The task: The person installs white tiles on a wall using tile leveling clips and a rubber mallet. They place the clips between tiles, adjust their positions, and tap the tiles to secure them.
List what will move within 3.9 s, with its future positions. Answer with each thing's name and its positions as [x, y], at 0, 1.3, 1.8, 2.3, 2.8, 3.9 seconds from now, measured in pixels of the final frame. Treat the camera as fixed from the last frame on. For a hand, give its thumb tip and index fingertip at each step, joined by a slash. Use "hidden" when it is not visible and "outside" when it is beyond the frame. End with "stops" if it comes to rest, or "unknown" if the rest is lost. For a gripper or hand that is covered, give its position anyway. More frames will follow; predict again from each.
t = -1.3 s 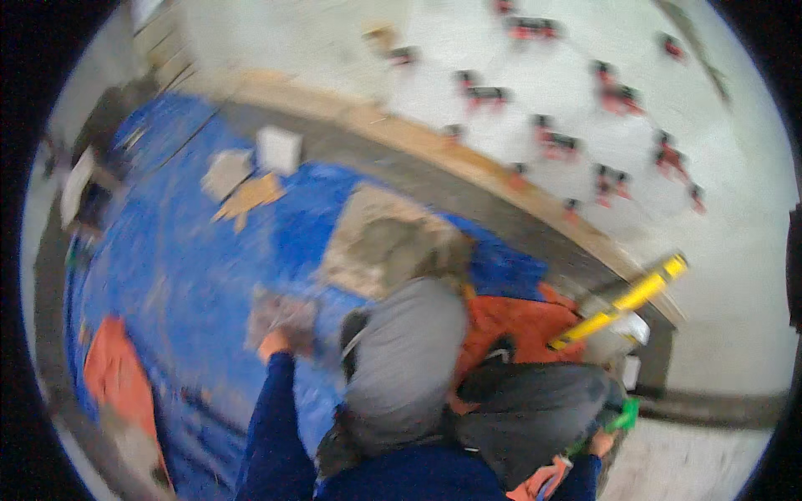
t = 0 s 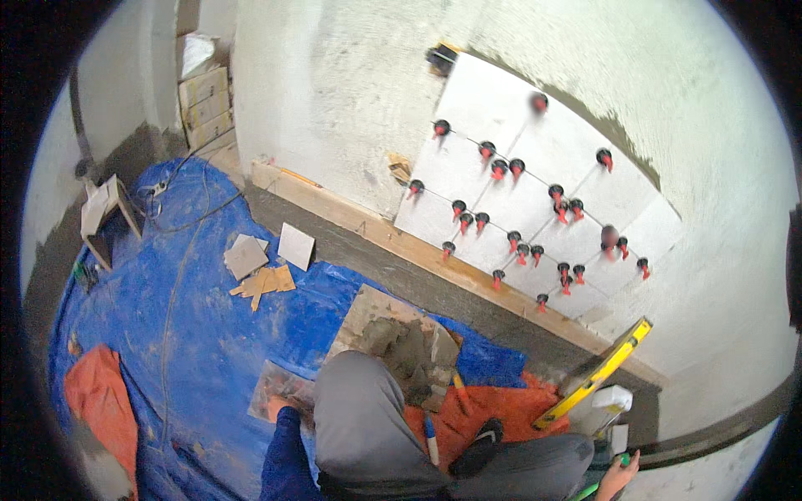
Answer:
black and red tile leveling clip: hidden [544, 312] [575, 348] [570, 342] [569, 342] [599, 378]
left hand: [288, 399]/[281, 402] [513, 329]/[513, 314] [574, 356]/[567, 350] [574, 346]/[567, 337] [504, 240]/[496, 236] [426, 149]/[424, 147]
right hand: [621, 459]/[640, 449] [577, 360]/[576, 339] [582, 352]/[582, 345] [568, 359]/[572, 346] [567, 355]/[571, 346] [594, 386]/[595, 383]

